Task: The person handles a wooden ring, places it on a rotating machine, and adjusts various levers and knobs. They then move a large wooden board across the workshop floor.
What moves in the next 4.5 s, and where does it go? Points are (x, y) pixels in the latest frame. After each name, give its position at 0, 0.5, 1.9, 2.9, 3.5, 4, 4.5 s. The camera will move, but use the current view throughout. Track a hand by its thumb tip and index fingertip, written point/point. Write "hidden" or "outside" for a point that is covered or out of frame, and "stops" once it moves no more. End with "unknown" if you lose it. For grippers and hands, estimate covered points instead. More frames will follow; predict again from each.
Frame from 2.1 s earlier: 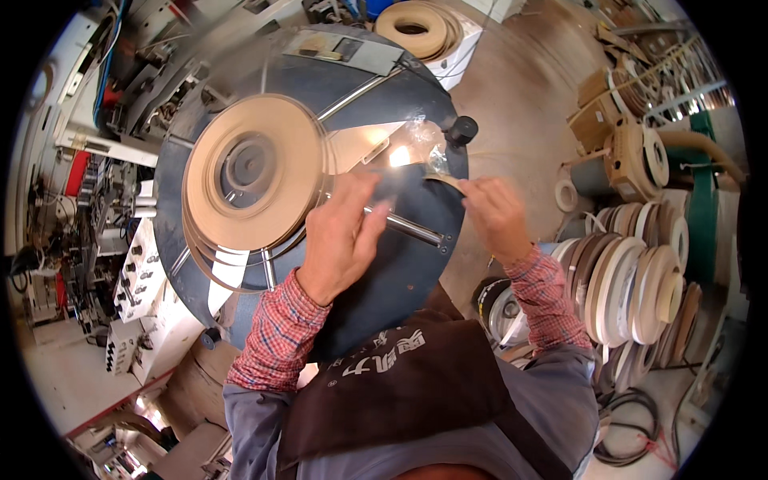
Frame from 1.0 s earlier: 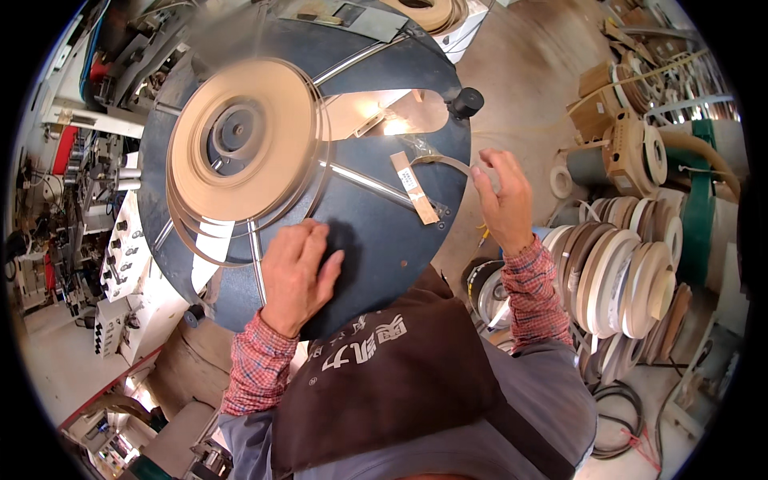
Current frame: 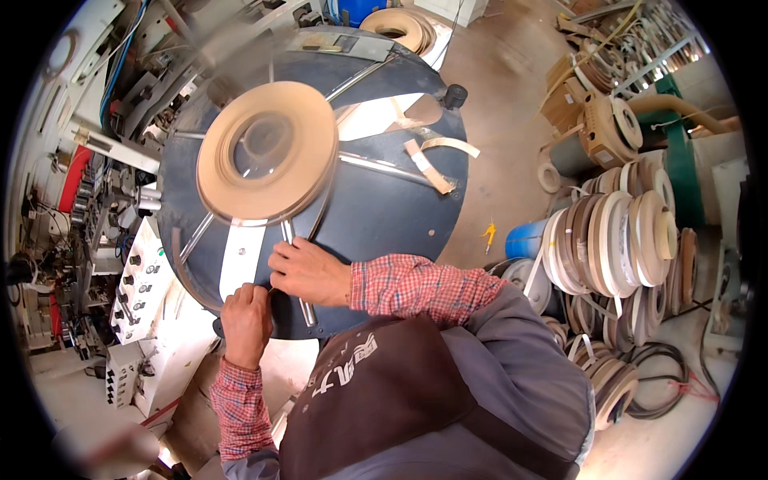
tan edge-banding roll: (268, 151) (240, 172) (242, 154) (127, 191) (121, 198) (121, 203) (76, 254)
long tan edge-banding strip: (269, 289) (200, 328) (137, 270) (130, 231) (142, 210) (144, 207) (115, 242)
left hand: (265, 298)/(261, 302) (186, 340)/(183, 338) (141, 272)/(133, 274) (159, 226)/(158, 231) (162, 213)/(165, 213) (175, 198)/(182, 192) (153, 236)/(152, 238)
right hand: (295, 285)/(289, 280) (284, 266)/(283, 262) (167, 274)/(167, 271) (182, 233)/(178, 230) (203, 197)/(196, 194) (188, 186)/(180, 187) (153, 232)/(144, 224)

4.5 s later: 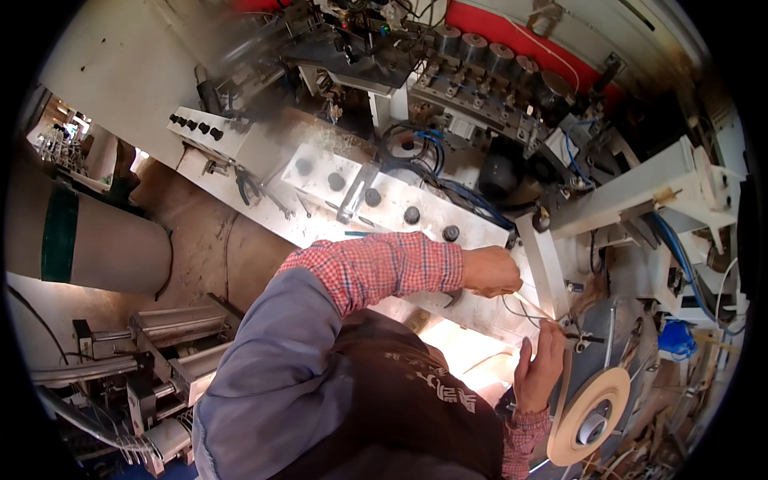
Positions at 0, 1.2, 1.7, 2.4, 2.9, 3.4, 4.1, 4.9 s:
tan edge-banding roll: (589, 418) (521, 267) hidden hidden hidden hidden hidden hidden
long tan edge-banding strip: (533, 306) (388, 69) (386, 68) (368, 46) (365, 45) (387, 56) (355, 43) hidden
left hand: (506, 292)/(501, 286) (382, 39)/(393, 47) (370, 42)/(377, 51) (377, 46)/(383, 51) (374, 45)/(379, 46) (265, 138)/(264, 124) (242, 166)/(246, 150) (237, 153)/(240, 153)
right hand: (533, 342)/(542, 326) (409, 82)/(410, 82) (414, 90)/(417, 89) (412, 80)/(414, 78) (411, 76)/(406, 67) (420, 81)/(410, 70) (360, 59)/(363, 47) (421, 62)/(429, 54)

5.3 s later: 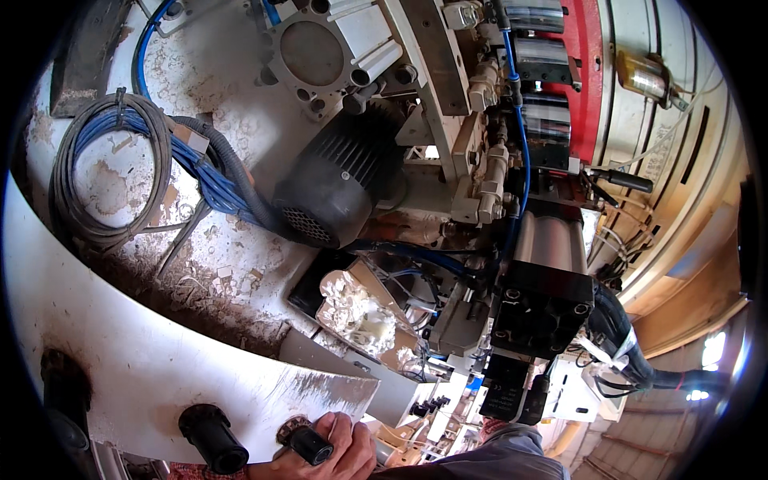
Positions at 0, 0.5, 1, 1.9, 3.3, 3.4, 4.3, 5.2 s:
long tan edge-banding strip: hidden (534, 285) (542, 297) (558, 321) hidden hidden hidden hidden
left hand: (353, 447)/(352, 434) (492, 475)/(513, 462) (588, 166)/(569, 151) (623, 159)/(619, 147) (376, 463)/(374, 450) stops
right hand: (515, 295)/(522, 288) (521, 303)/(528, 291) (623, 225)/(627, 211) (571, 150)/(570, 143) (602, 182)/(601, 174) (602, 182)/(601, 174) (602, 181)/(595, 163) (601, 180)/(599, 170)

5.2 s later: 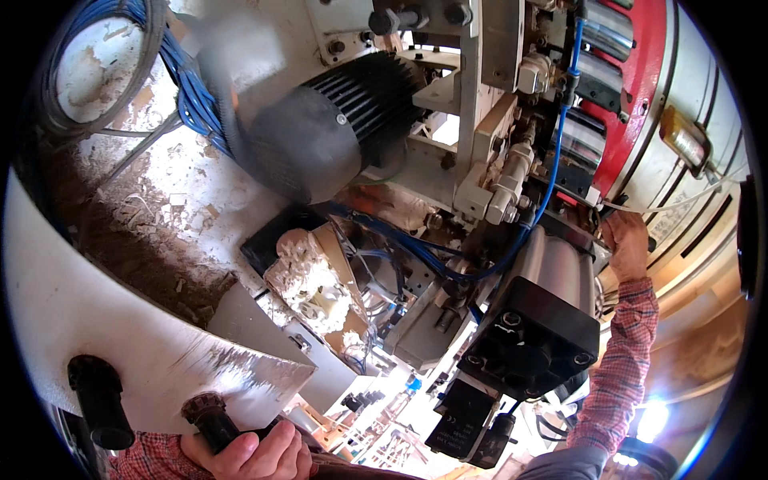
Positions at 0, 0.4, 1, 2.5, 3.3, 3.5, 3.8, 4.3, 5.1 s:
left hand: (295, 462)/(293, 444) (292, 467)/(292, 449) (298, 469)/(294, 449) (296, 457)/(296, 449) (308, 468)/(296, 449) (308, 468)/(295, 449) (309, 469)/(296, 450) stops

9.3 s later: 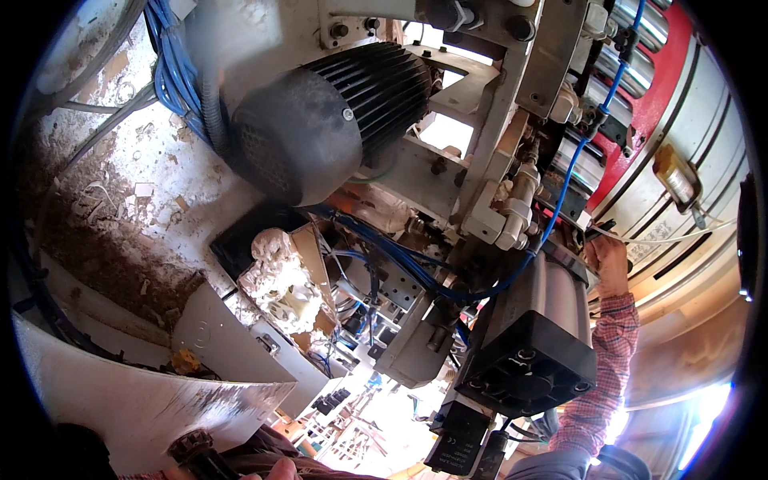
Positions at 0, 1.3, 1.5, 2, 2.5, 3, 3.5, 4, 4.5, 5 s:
left hand: outside/(284, 476) outside/(282, 468) (280, 477)/(270, 460) (602, 341)/(621, 331) (595, 224)/(587, 199) (571, 256)/(578, 245) (573, 256)/(576, 238) (580, 297)/(603, 282) (269, 460)/(298, 441) (240, 461)/(217, 384)
right hand: (589, 247)/(587, 228) (587, 244)/(587, 232) (583, 241)/(587, 236) (566, 224)/(567, 217) (563, 216)/(566, 205) (581, 213)/(585, 197) (647, 225)/(619, 161) (651, 238)/(623, 197) (637, 223)/(599, 203) (606, 245)/(583, 230)

